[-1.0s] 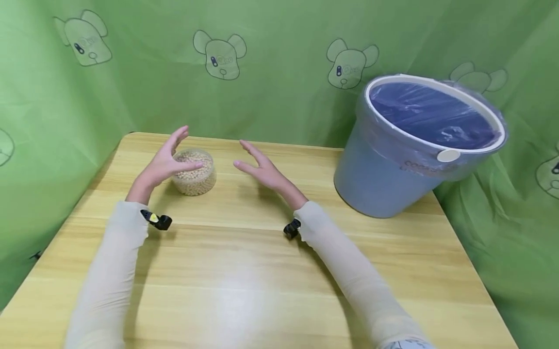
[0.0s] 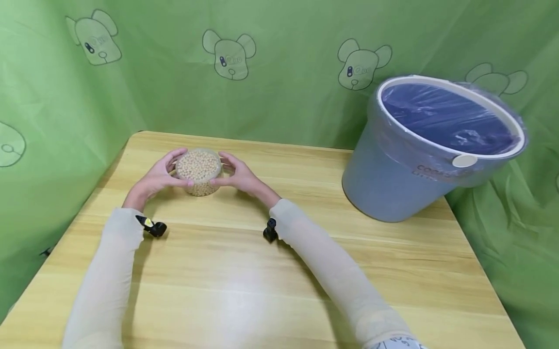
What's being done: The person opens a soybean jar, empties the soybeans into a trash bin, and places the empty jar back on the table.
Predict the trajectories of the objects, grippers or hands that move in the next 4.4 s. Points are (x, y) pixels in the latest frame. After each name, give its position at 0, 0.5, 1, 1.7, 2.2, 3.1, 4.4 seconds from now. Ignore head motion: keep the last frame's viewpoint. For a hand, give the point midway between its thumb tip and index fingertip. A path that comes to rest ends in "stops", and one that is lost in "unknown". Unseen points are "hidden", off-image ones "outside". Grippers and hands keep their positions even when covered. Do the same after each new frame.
clear plastic soybean jar: (200, 174) (205, 175) (235, 165) (276, 130) (285, 128) (285, 140) (287, 140)
round translucent jar lid: (198, 165) (204, 165) (234, 156) (275, 123) (285, 122) (288, 134) (289, 135)
left hand: (203, 166) (212, 168) (240, 158) (282, 126) (296, 128) (299, 142) (302, 142)
right hand: (230, 167) (232, 169) (261, 159) (303, 131) (314, 128) (295, 133) (294, 135)

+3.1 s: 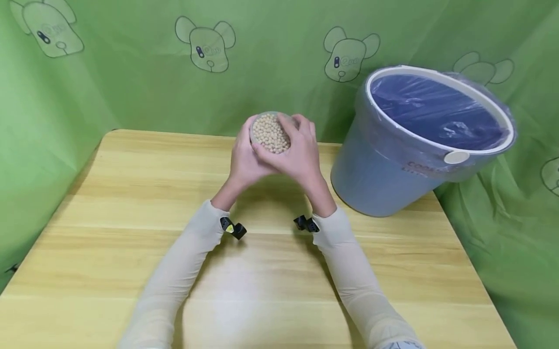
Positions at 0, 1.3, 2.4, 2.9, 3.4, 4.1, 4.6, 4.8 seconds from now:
clear plastic soybean jar: (270, 139) (272, 139) (268, 138) (267, 147) (266, 161) (258, 144) (238, 131) (235, 130)
round translucent jar lid: (273, 133) (274, 133) (270, 132) (271, 138) (275, 143) (287, 126) (291, 124) (288, 131)
left hand: (285, 139) (288, 139) (283, 139) (280, 144) (282, 150) (271, 139) (249, 126) (247, 125)
right hand: (280, 130) (279, 133) (279, 130) (280, 140) (286, 145) (299, 127) (302, 123) (299, 131)

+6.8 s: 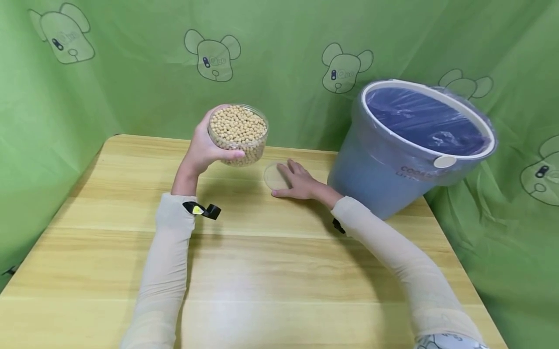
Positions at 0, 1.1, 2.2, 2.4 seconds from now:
blue trash bin with liner: (405, 152) (405, 152) (382, 142) (374, 140)
right hand: (290, 177) (356, 113) (382, 123) (384, 128)

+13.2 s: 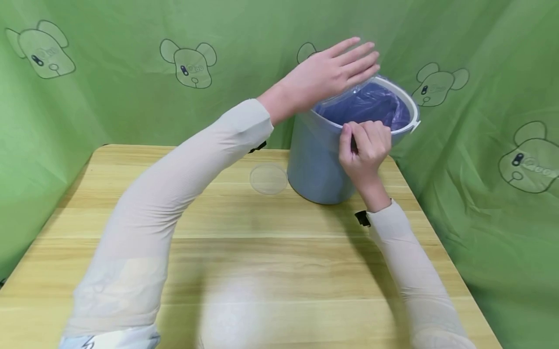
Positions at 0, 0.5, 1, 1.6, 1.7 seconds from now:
clear plastic soybean jar: (342, 88) (344, 86) (338, 78) (321, 61) (316, 61)
left hand: (369, 64) (368, 67) (356, 55) (339, 63) (332, 65)

